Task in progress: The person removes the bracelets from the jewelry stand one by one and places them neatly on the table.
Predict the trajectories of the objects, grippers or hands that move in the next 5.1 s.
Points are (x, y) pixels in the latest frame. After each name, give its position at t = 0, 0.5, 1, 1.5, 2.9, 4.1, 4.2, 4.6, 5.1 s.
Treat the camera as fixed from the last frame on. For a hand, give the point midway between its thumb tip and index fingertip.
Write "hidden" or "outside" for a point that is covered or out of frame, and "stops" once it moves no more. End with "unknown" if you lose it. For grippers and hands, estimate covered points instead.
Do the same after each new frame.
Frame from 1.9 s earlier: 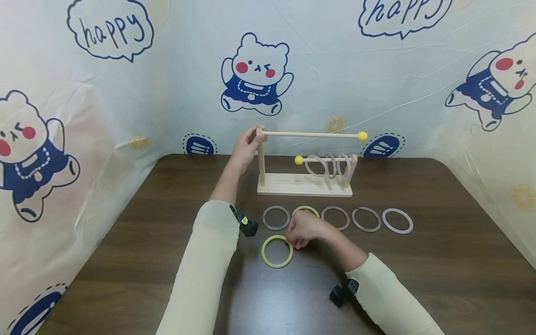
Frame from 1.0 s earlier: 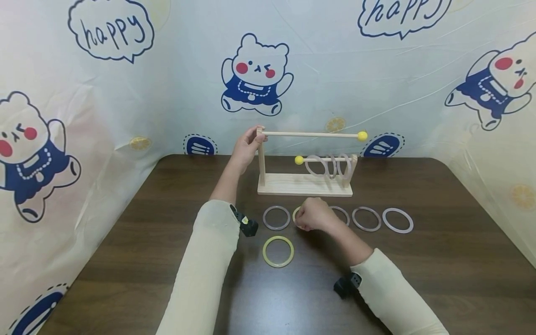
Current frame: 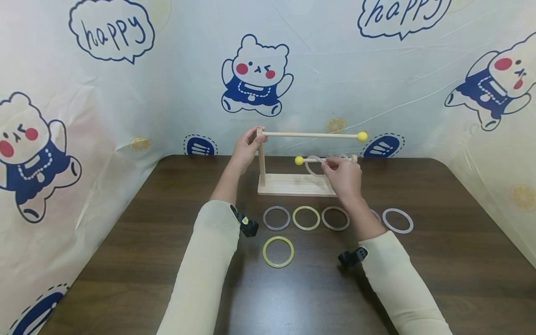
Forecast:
translucent lilac bracelet: (315, 167) (315, 167) (316, 166) (316, 168) (314, 164) (307, 162) (305, 162) (303, 162) (300, 163)
right hand: (316, 162) (318, 166) (317, 168) (316, 170) (315, 166) (307, 163) stops

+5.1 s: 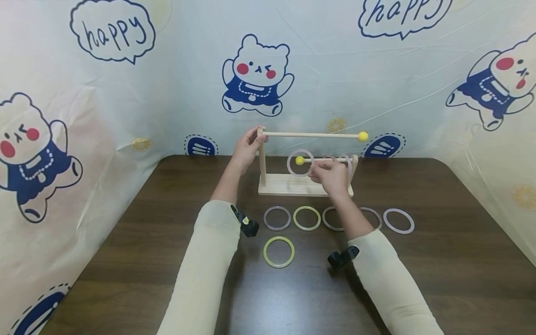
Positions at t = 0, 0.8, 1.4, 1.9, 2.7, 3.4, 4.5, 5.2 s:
translucent lilac bracelet: (301, 163) (299, 162) (297, 173) (299, 183) (302, 204) (308, 223) (314, 249) (314, 252)
right hand: (306, 165) (305, 166) (305, 174) (305, 183) (307, 198) (308, 212) (312, 235) (315, 239)

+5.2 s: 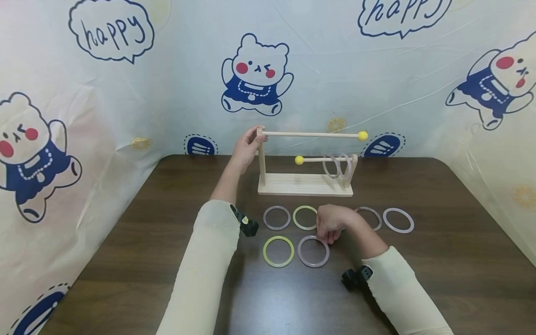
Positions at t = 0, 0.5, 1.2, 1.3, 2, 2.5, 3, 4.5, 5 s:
right hand: (315, 239) (313, 240) (311, 228) (311, 226) (307, 209) (310, 190) (321, 168) (330, 169) (330, 167)

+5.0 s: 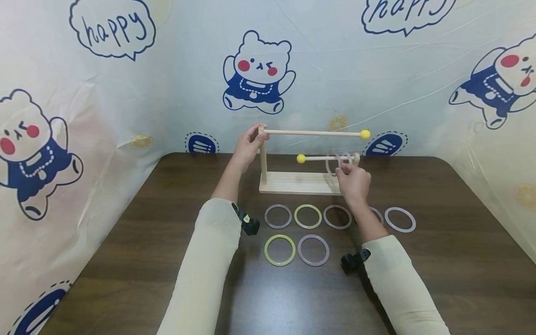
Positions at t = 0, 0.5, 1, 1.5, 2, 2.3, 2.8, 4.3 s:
translucent grayish-purple bracelet: (332, 166) (331, 163) (329, 162) (325, 162) (322, 163) (321, 163) (319, 163) (309, 162)
right hand: (332, 166) (330, 164) (326, 165) (323, 165) (319, 166) (318, 166) (316, 166) (306, 163)

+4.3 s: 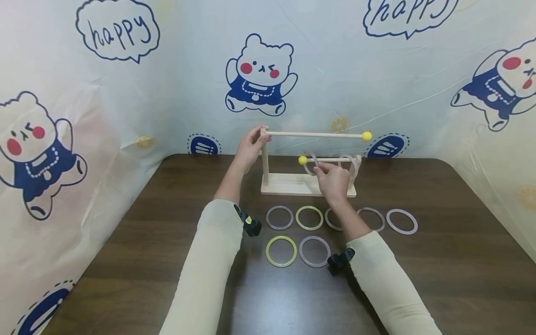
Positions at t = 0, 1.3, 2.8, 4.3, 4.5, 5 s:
translucent grayish-purple bracelet: (311, 164) (302, 166) (319, 184) (347, 206) (350, 209) (353, 227)
right hand: (308, 165) (302, 169) (324, 184) (351, 200) (353, 203) (354, 216)

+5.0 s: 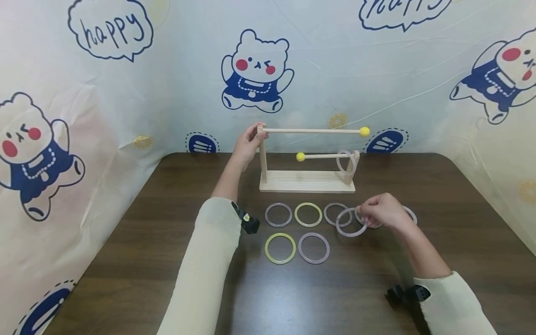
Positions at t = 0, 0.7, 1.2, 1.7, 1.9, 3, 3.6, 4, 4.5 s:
translucent grayish-purple bracelet: (352, 222) (353, 239) (352, 245) (353, 251) stops
right hand: (352, 212) (351, 228) (350, 235) (351, 240) (348, 239) (348, 238) (346, 221) (345, 198) (348, 179)

